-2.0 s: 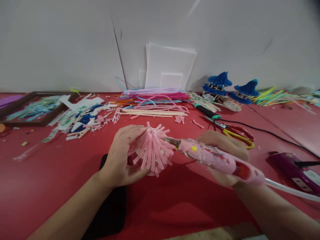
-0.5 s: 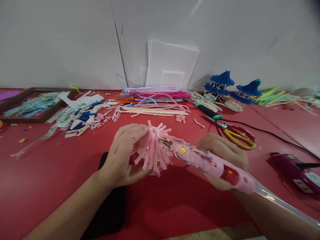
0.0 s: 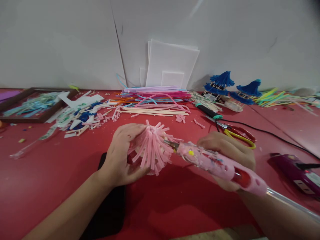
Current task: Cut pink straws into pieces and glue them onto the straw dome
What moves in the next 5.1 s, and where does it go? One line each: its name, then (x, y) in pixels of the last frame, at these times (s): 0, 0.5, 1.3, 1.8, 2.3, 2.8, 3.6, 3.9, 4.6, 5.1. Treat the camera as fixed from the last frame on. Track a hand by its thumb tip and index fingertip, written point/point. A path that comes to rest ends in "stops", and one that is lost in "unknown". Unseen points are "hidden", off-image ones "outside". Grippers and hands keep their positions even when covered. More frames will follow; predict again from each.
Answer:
pink hot glue gun: (216, 165) (211, 165) (229, 150) (207, 144) (214, 143) stops
short pink straw piece: hidden hidden hidden (177, 139) (171, 136) (171, 133) hidden hidden hidden hidden
left hand: (148, 159)/(150, 129) (150, 161)/(149, 129) (151, 163)/(147, 129) (140, 178)/(131, 125) (121, 132)/(113, 95) (123, 43)/(141, 41) (177, 110)/(185, 91) (180, 111)/(182, 107) (175, 112)/(176, 113) (163, 118)/(167, 128)
right hand: (205, 161)/(201, 153) (213, 161)/(205, 158) (221, 147)/(214, 141) (209, 139)/(202, 134) (172, 140)/(174, 143) (171, 144)/(173, 144) (195, 111)/(191, 106) (187, 107)/(186, 110) (182, 116)/(184, 114) (187, 131)/(174, 141)

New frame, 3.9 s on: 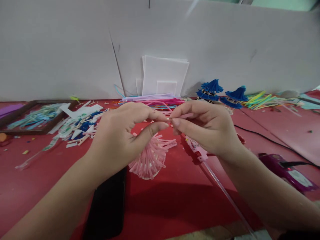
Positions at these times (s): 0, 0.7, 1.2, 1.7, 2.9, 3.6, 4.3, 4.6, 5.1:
left hand: (167, 125)/(168, 122) (163, 125)/(165, 126) (153, 131)/(157, 140) (148, 122)/(156, 129) (150, 141)/(151, 133) (151, 147)/(149, 130) (150, 147)/(153, 132) (153, 145)/(152, 130) (142, 144)/(133, 114)
right hand: (173, 121)/(172, 123) (169, 128)/(169, 128) (174, 141)/(162, 150) (174, 135)/(176, 136) (165, 162)/(168, 169) (167, 162)/(164, 164) (168, 162)/(163, 164) (166, 162)/(162, 163) (169, 140)/(161, 133)

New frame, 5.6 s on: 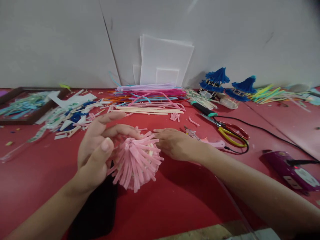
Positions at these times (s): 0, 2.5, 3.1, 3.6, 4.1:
pink straw dome: (136, 160) (138, 154) stops
pink hot glue gun: (205, 141) (200, 164) (193, 165) (193, 164) (202, 166)
left hand: (110, 139)/(123, 118) (122, 166)/(125, 133) (128, 167)/(128, 136) (129, 166)/(130, 137) (129, 163)/(131, 137)
right hand: (158, 148)/(150, 146) (194, 162)/(187, 157) (191, 165)/(188, 160) (190, 163)/(189, 162) (196, 160)/(189, 154)

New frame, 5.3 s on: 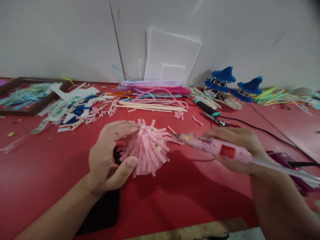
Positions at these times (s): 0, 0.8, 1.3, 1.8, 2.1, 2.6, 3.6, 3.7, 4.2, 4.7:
pink hot glue gun: (214, 147) (225, 144) stops
short pink straw piece: (173, 131) (172, 130) (175, 89) (190, 95) (194, 108) (170, 114) (158, 143) (159, 144) (160, 142) (159, 141)
right hand: (210, 147)/(202, 142) (173, 129)/(174, 130) (180, 92)/(185, 100) (175, 103)/(176, 94) (171, 114)/(183, 115) (178, 122)/(178, 121) (178, 157)/(175, 159) (176, 156)/(172, 158) (170, 153)/(168, 157) (168, 150)/(167, 155)

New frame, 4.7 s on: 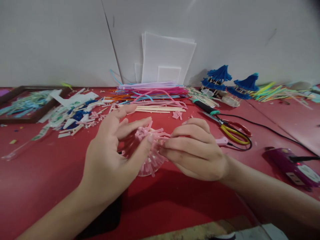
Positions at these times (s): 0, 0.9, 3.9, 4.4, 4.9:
pink straw dome: (147, 150) (147, 149) (151, 149) (152, 147) (152, 146)
pink hot glue gun: (220, 141) (220, 141) (213, 161) (219, 162) (213, 162)
left hand: (147, 138)/(149, 120) (148, 138)/(149, 121) (150, 142)/(154, 126) (154, 143)/(157, 121) (145, 138)/(152, 115)
right hand: (165, 150)/(165, 156) (163, 151)/(162, 156) (203, 159)/(193, 149) (204, 157)/(195, 147) (202, 159)/(195, 148)

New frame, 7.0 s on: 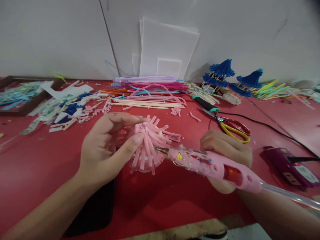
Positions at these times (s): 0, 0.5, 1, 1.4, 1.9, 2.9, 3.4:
pink straw dome: (147, 143) (146, 143) (143, 145) (143, 145) (146, 146) (142, 149) (142, 149)
pink hot glue gun: (209, 165) (212, 168) (205, 135) (199, 139) stops
left hand: (141, 137)/(139, 123) (142, 137)/(140, 123) (114, 120)/(122, 108) (120, 127)/(126, 111) (138, 149)/(144, 121) (151, 102)/(154, 105) (152, 107)/(146, 110)
right hand: (210, 164)/(207, 160) (210, 154)/(207, 160) (209, 136)/(201, 131) (201, 129)/(197, 129) (166, 133)/(171, 138) (164, 96)/(169, 104) (158, 131)/(172, 130)

